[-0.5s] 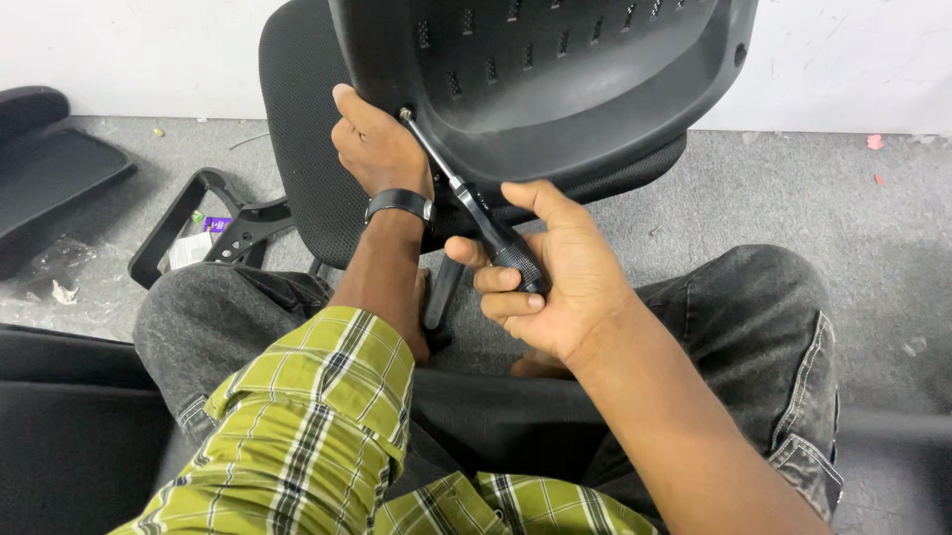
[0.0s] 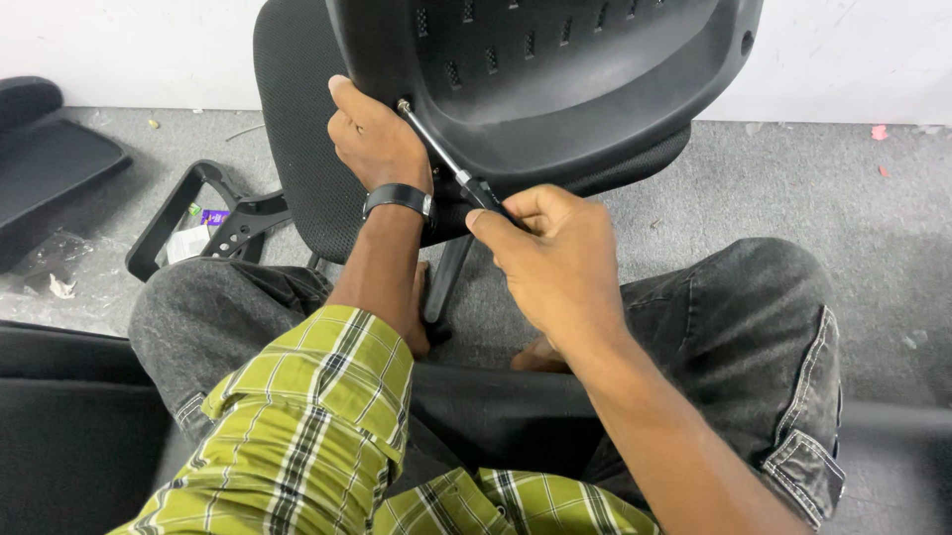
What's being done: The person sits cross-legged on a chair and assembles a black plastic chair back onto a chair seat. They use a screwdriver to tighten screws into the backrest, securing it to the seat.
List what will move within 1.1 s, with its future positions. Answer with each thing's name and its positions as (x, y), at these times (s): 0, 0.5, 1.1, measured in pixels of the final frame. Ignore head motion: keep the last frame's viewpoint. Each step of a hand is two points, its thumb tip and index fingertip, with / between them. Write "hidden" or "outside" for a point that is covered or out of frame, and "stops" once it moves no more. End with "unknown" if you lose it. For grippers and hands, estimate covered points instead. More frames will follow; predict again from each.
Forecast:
black-handled screwdriver: (476, 189) (466, 213) (465, 219)
right hand: (476, 215)/(487, 222) (470, 195)/(468, 233) (485, 210)/(454, 245)

